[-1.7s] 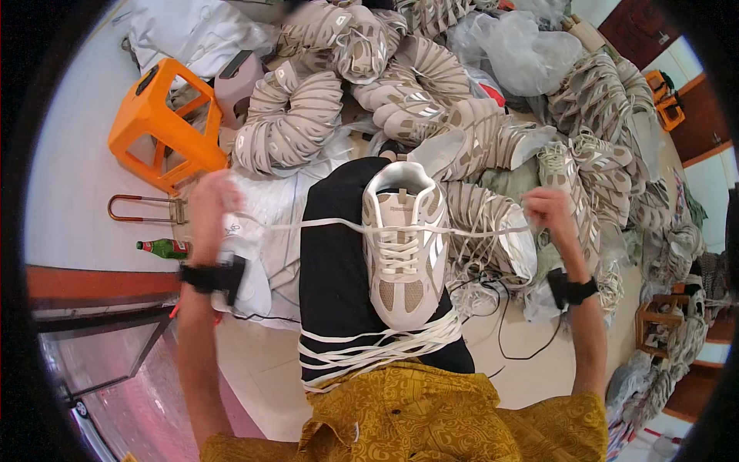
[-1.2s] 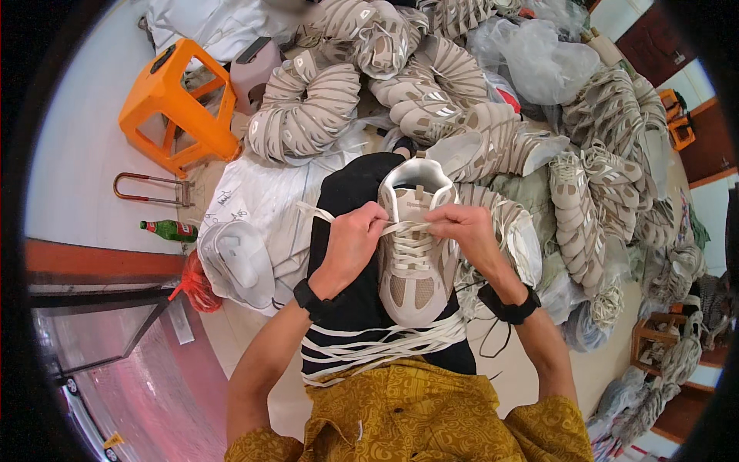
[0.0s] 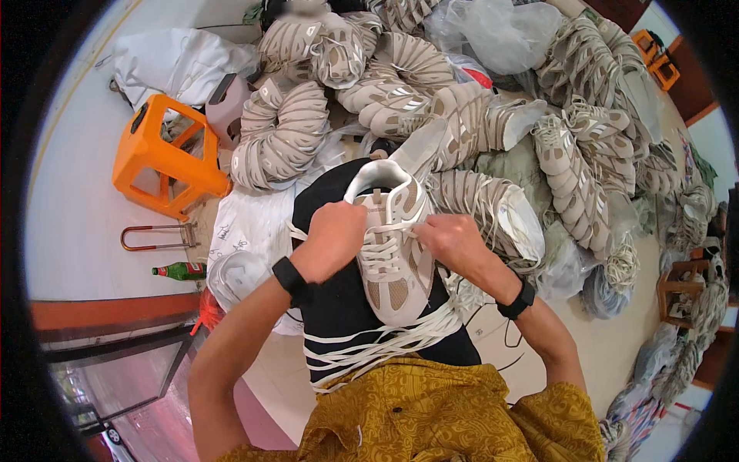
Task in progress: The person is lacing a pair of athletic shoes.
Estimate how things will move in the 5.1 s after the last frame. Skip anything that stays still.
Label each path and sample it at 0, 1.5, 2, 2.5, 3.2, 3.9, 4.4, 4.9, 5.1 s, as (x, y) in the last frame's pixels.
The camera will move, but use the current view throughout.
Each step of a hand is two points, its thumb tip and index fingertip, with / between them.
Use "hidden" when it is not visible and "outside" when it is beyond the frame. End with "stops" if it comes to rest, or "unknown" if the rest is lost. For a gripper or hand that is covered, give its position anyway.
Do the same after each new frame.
white shoelace: (382, 239) (386, 247) (379, 242) (366, 240) (378, 229) (377, 231) (374, 239) (378, 241) (379, 244)
left hand: (360, 224)/(356, 225) (394, 214)/(395, 215) (354, 232)/(350, 238) (327, 192)/(342, 186) (181, 215)/(181, 208) (335, 206)/(338, 204) (343, 217)/(342, 216) (351, 219)/(347, 221) (357, 221)/(353, 221)
right hand: (426, 238)/(428, 236) (410, 221)/(412, 213) (404, 222)/(398, 202) (387, 241)/(384, 224) (567, 145)/(557, 141) (393, 218)/(394, 208) (381, 230)/(384, 225) stops

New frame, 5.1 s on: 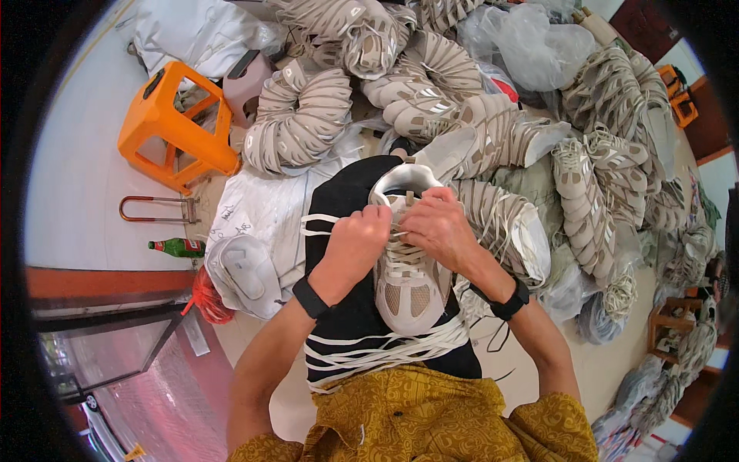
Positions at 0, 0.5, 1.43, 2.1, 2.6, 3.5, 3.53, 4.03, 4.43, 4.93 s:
beige and white sneaker upper: (411, 252) (413, 252) (419, 253) (416, 253) (414, 244) (424, 232) (425, 234) (420, 250) (312, 196) (344, 155)
white shoelace: (401, 248) (404, 245) (402, 244) (402, 248) (396, 219) (396, 204) (394, 204) (398, 252) (250, 190) (296, 192)
beige and white sneaker upper: (449, 152) (449, 152) (449, 152) (449, 152) (449, 152) (449, 152) (449, 152) (449, 152) (445, 155) (440, 129)
left hand: (379, 221)/(375, 221) (378, 219)/(381, 209) (406, 198)/(400, 200) (413, 213)/(413, 216) (338, 115)/(338, 114) (340, 36)/(338, 37) (337, 37)/(336, 38) (416, 211)/(407, 201) (268, 131)/(276, 132) (282, 147)/(292, 129)
right hand: (406, 236)/(413, 233) (420, 230)/(417, 224) (431, 223)/(435, 222) (432, 221)/(434, 218) (461, 208)/(450, 186) (393, 250)/(380, 235) (393, 254)/(380, 234) (467, 278)/(469, 261) (440, 189)/(437, 180) (470, 169)/(472, 157)

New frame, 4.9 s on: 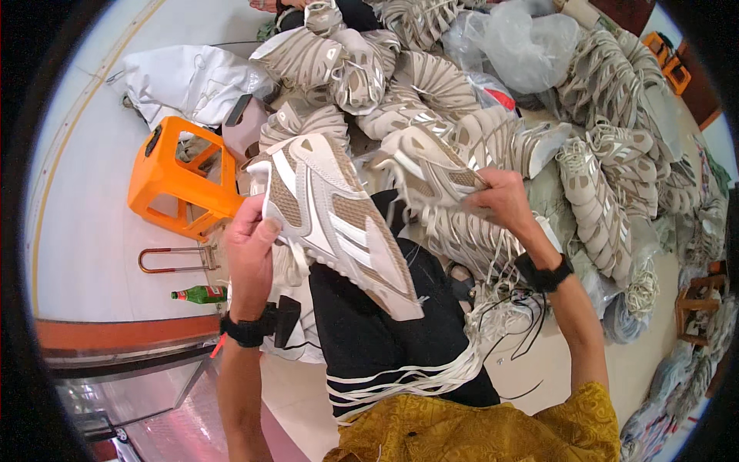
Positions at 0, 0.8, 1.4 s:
beige and white sneaker upper: (333, 222) (356, 307) (280, 308)
white shoelace: (294, 261) (324, 336) (265, 321)
beige and white sneaker upper: (431, 169) (345, 322) (288, 313)
left hand: (274, 220)/(281, 199) (296, 283)/(304, 257) (248, 286)/(255, 279)
right hand: (468, 203)/(469, 190) (392, 313)/(366, 308) (391, 291)/(374, 255)

